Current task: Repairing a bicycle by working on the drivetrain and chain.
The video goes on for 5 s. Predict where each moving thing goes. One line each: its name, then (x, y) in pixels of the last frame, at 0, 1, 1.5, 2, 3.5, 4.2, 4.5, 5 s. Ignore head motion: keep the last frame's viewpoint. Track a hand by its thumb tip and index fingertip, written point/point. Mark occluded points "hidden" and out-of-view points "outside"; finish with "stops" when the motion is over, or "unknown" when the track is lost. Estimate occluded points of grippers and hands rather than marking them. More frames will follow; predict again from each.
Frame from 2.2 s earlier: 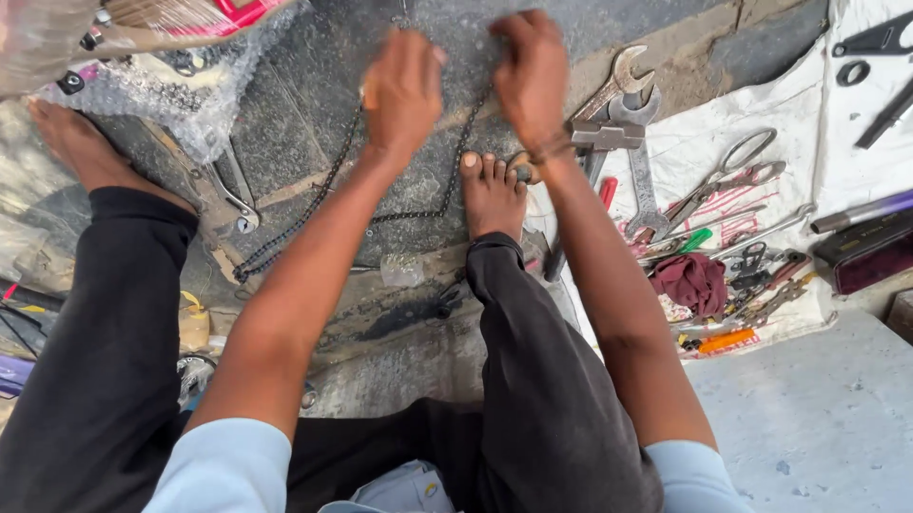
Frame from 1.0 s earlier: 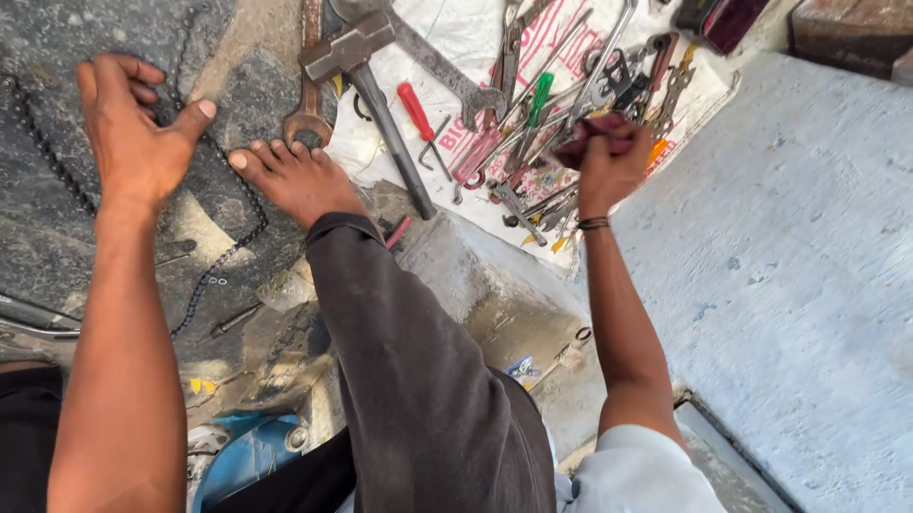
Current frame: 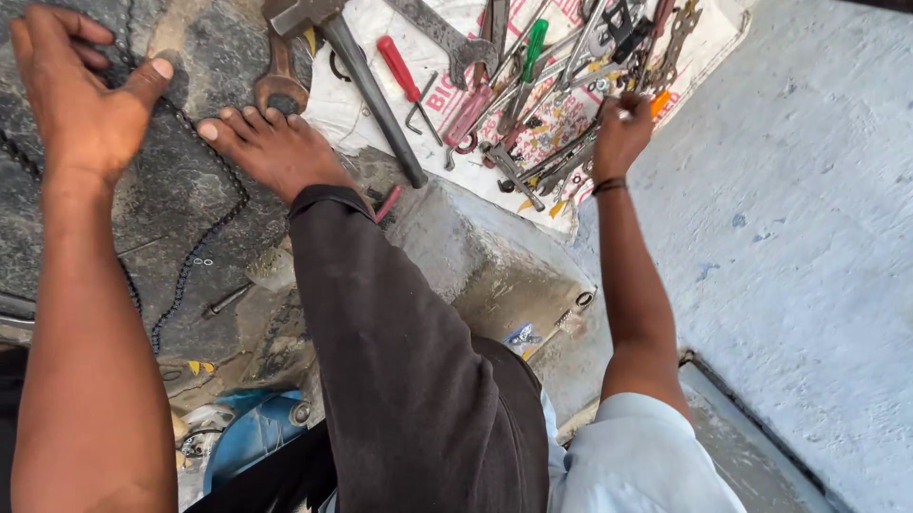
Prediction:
bent silver socket wrench: (582, 40) (582, 40) (582, 40) hidden (559, 37) (558, 55) stops
left hand: (153, 88)/(97, 58) (145, 93)/(93, 64) (146, 90)/(96, 61) (142, 77)/(93, 58) (137, 75)/(75, 45) (144, 83)/(80, 51) stops
right hand: (612, 101)/(621, 97) (616, 127)/(617, 119) (630, 136)/(629, 131) (607, 163)/(601, 169) (559, 91)/(582, 69) (573, 109)/(581, 104) (569, 124)/(574, 126) (613, 68)/(649, 46)

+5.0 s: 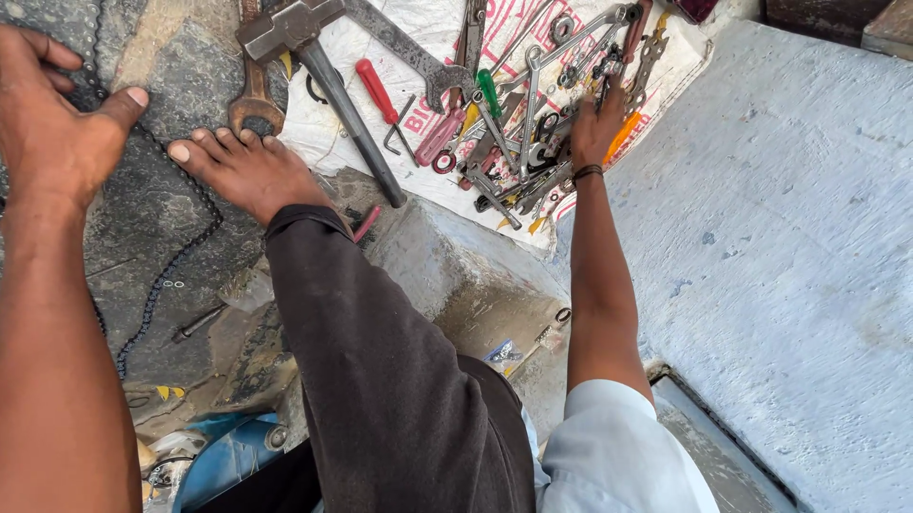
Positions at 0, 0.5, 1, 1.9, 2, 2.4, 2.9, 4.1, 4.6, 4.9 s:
left hand: (126, 114)/(65, 82) (127, 113)/(66, 81) (133, 115)/(75, 82) (137, 105)/(82, 70) (139, 105)/(86, 67) (58, 136)/(10, 129) (121, 245)/(112, 247) (131, 247)/(121, 245) (191, 307)/(185, 306) (133, 275)/(133, 278)
right hand: (590, 95)/(623, 75) (541, 138)/(543, 122) (582, 159)/(579, 150) (510, 151)/(525, 119) (512, 151)/(532, 122) (494, 121)/(509, 98) (499, 98)/(510, 78) (565, 53)/(578, 40) (493, 47)/(504, 24) (312, 107)/(296, 86)

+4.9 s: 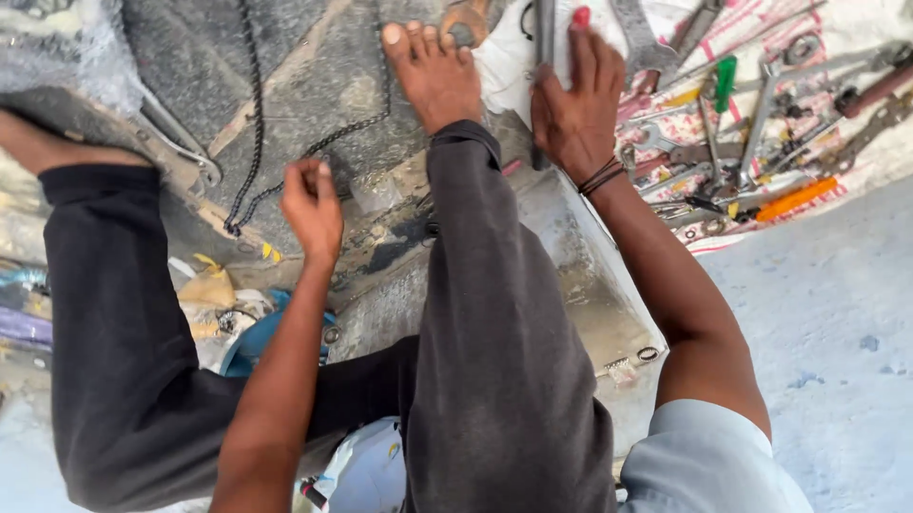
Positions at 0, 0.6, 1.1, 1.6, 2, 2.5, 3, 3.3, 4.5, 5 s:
black bicycle chain: (385, 111) (385, 111) (385, 111) outside outside (264, 84) (264, 82) (264, 79) hidden hidden
steel-handled hammer: (544, 36) (544, 36) (544, 36) (544, 36) (544, 36) (544, 36) (555, 37) outside outside outside
left hand: (325, 164)/(322, 166) (353, 13)/outside outside outside outside outside outside outside unknown
right hand: (547, 90)/(548, 67) (537, 58)/(545, 41) outside outside outside outside (530, 88)/(558, 71) (510, 28)/(528, 21) outside outside

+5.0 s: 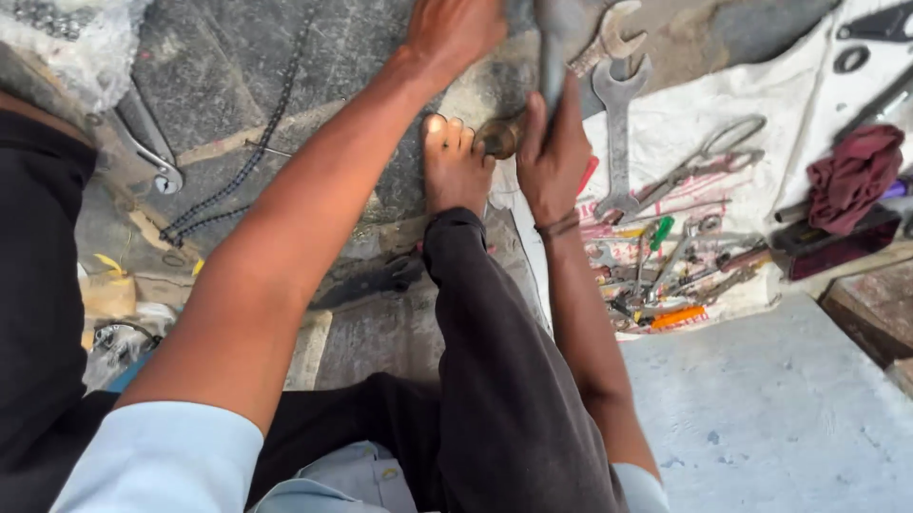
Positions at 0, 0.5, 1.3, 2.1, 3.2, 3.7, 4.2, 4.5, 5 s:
steel-handled hammer: (552, 57) (693, 87) (705, 138) (705, 138) (705, 138) (695, 44) (724, 99) (632, 126) (607, 103)
green-handled screwdriver: (662, 234) (662, 234) (662, 234) (683, 145) hidden hidden hidden hidden outside
right hand: (537, 104)/(567, 77) (691, 58)/(718, 49) (693, 236)/(699, 232) (664, 183)/(680, 171) (615, 93)/(633, 92) (667, 63)/(693, 61) (652, 170)/(649, 198) (599, 192)/(626, 192) (584, 176)/(612, 168)

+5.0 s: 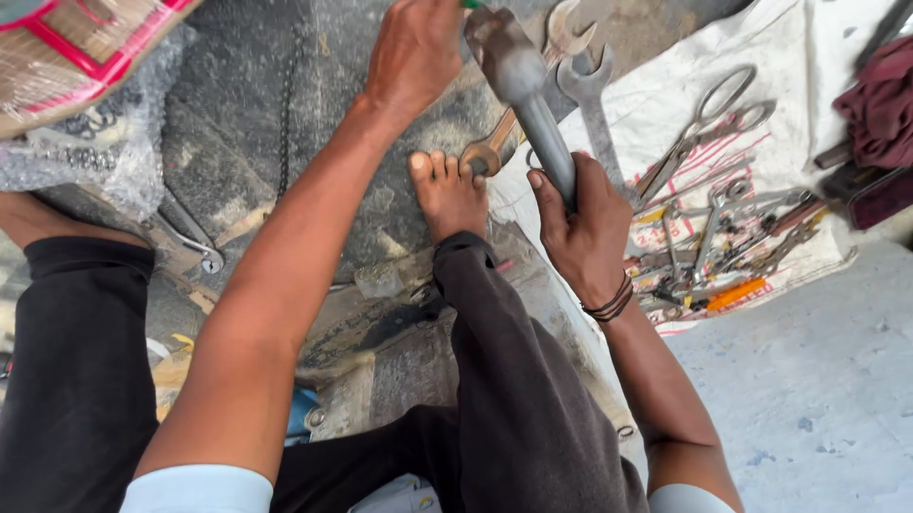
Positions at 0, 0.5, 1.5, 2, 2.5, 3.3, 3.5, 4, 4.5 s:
black bicycle chain: (284, 135) (284, 135) (284, 135) hidden hidden (340, 145) stops
steel-handled hammer: (531, 111) (560, 139) (634, 128) stops
green-handled screwdriver: (469, 4) (474, 11) (546, 145) (575, 208) stops
left hand: (451, 20)/outside (442, 14)/outside (488, 134)/(520, 101) unknown
right hand: (536, 178)/(565, 164) (546, 203)/(576, 182) (536, 162)/(546, 136) (630, 213)/(643, 210) (452, 172)/(451, 161) (584, 176)/(581, 173) (681, 225)/(677, 224) (757, 310)/(754, 311) (737, 249)/(733, 249)

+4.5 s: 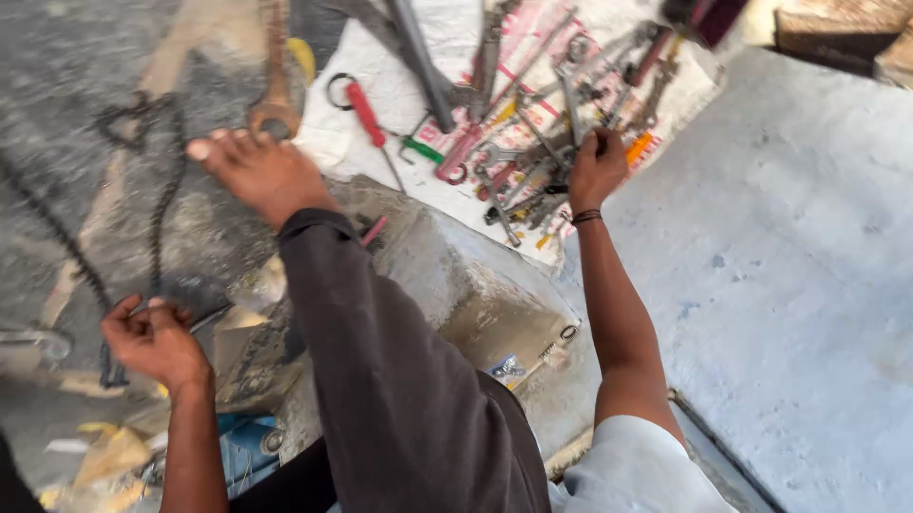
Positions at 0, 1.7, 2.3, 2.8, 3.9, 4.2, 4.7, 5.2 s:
black bicycle chain: (174, 178) (174, 178) (174, 178) (174, 178) (16, 211) (23, 213) (5, 231) (191, 223)
pink-handled pliers: (461, 150) hidden hidden (391, 134) (187, 128) (171, 135) (133, 153) (181, 142)
left hand: (159, 302)/(138, 296) outside outside outside outside outside outside outside/(14, 168)

